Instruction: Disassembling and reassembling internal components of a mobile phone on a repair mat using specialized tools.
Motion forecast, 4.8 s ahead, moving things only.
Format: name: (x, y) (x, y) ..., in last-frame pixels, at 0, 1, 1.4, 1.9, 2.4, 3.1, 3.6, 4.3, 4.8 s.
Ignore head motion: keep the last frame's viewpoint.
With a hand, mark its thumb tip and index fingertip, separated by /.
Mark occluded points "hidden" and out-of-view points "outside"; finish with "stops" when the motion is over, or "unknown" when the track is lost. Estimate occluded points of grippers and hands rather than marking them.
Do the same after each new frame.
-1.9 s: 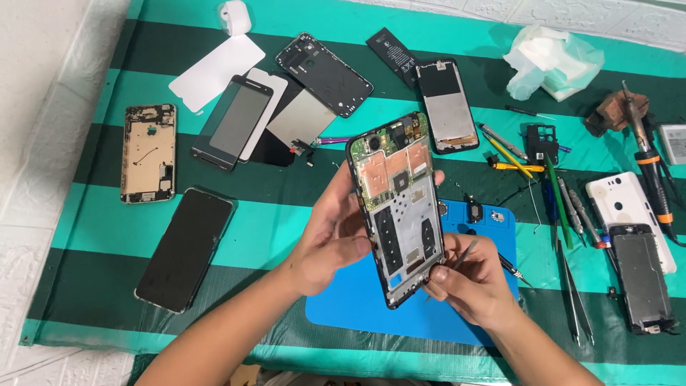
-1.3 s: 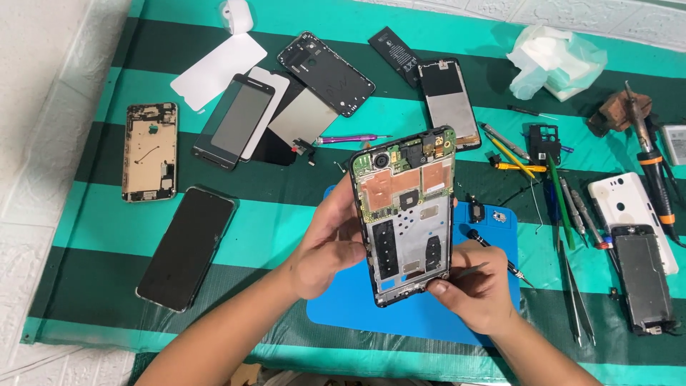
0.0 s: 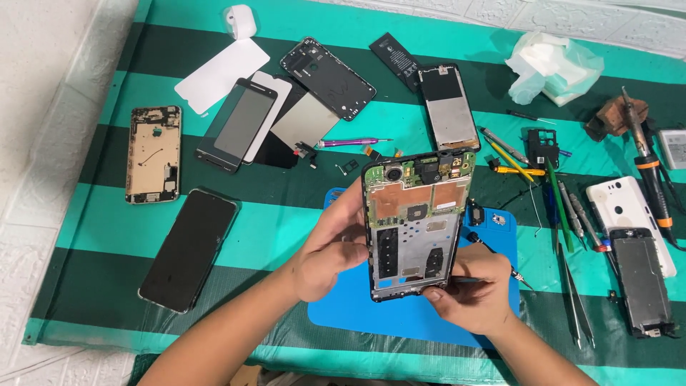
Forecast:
opened phone chassis with circuit board: (416, 227) (417, 228) (416, 231) (414, 228) (375, 224) (386, 216) (378, 220) (371, 210) (390, 254)
metal spudger: (465, 280) (465, 284) (464, 293) (464, 294) (450, 292) (434, 288) (430, 285) (434, 249) (491, 189)
left hand: (367, 251)/(398, 172) (368, 241)/(401, 173) (369, 233)/(401, 184) (369, 225)/(404, 198) (369, 206)/(357, 173) (365, 187)/(370, 180) (357, 175)/(358, 177) (353, 163)/(351, 151) (385, 217)/(403, 187)
right hand: (425, 289)/(430, 292) (421, 290)/(436, 295) (418, 295)/(422, 283) (418, 296)/(419, 282) (410, 276)/(410, 268) (409, 267)/(410, 256) (403, 275)/(401, 263) (403, 267)/(399, 261) (477, 235)/(458, 214)

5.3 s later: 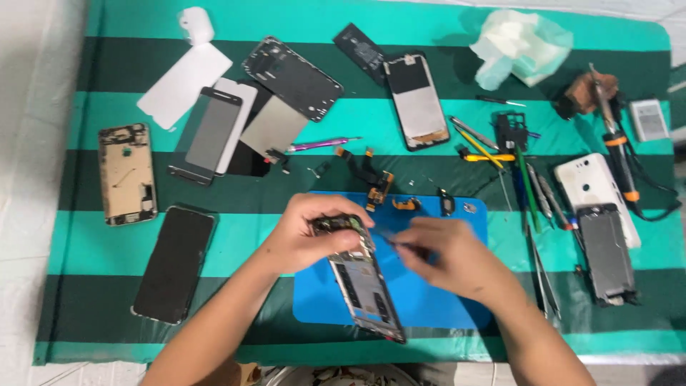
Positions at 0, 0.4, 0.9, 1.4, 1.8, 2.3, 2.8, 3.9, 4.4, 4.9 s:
opened phone chassis with circuit board: (360, 277) (353, 265) (356, 273) (360, 273) (363, 284) (363, 285) (367, 307) (378, 330) (380, 326) (386, 321)
metal spudger: (402, 244) (407, 259) (416, 258) (416, 258) (416, 258) (416, 258) (408, 262) (485, 326) (489, 329) (465, 346)
yellow plastic pry tool: (479, 148) (479, 148) (484, 151) (484, 156) (521, 136) (502, 167) (464, 195) stops
left hand: (365, 237)/(370, 223) (354, 214)/(361, 206) (353, 221)/(364, 216) (356, 221)/(368, 219) (365, 237)/(378, 232) (362, 237)/(376, 232) (376, 258)/(388, 250) (389, 315)/(403, 290) (389, 307)/(404, 281) (389, 291)/(401, 264)
right hand: (402, 245)/(398, 246) (424, 250)/(420, 245) (501, 173)/(508, 156) (504, 171)/(508, 163) (512, 168)/(513, 160) (515, 190)/(520, 176) (424, 262)/(420, 250) (467, 308)/(505, 306) (466, 308)/(508, 311) (449, 320)/(488, 329)

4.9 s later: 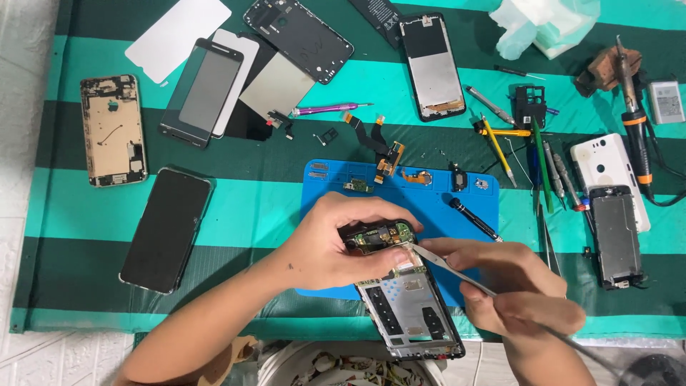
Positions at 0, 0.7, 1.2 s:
opened phone chassis with circuit board: (401, 289) (400, 297) (401, 260)
metal spudger: (514, 307) (476, 284) (587, 256)
left hand: (406, 257)/(418, 230) (397, 246)/(412, 224) (401, 231)/(410, 208)
right hand: (470, 290)/(514, 298) (445, 274)/(478, 282) (524, 233)/(526, 211)

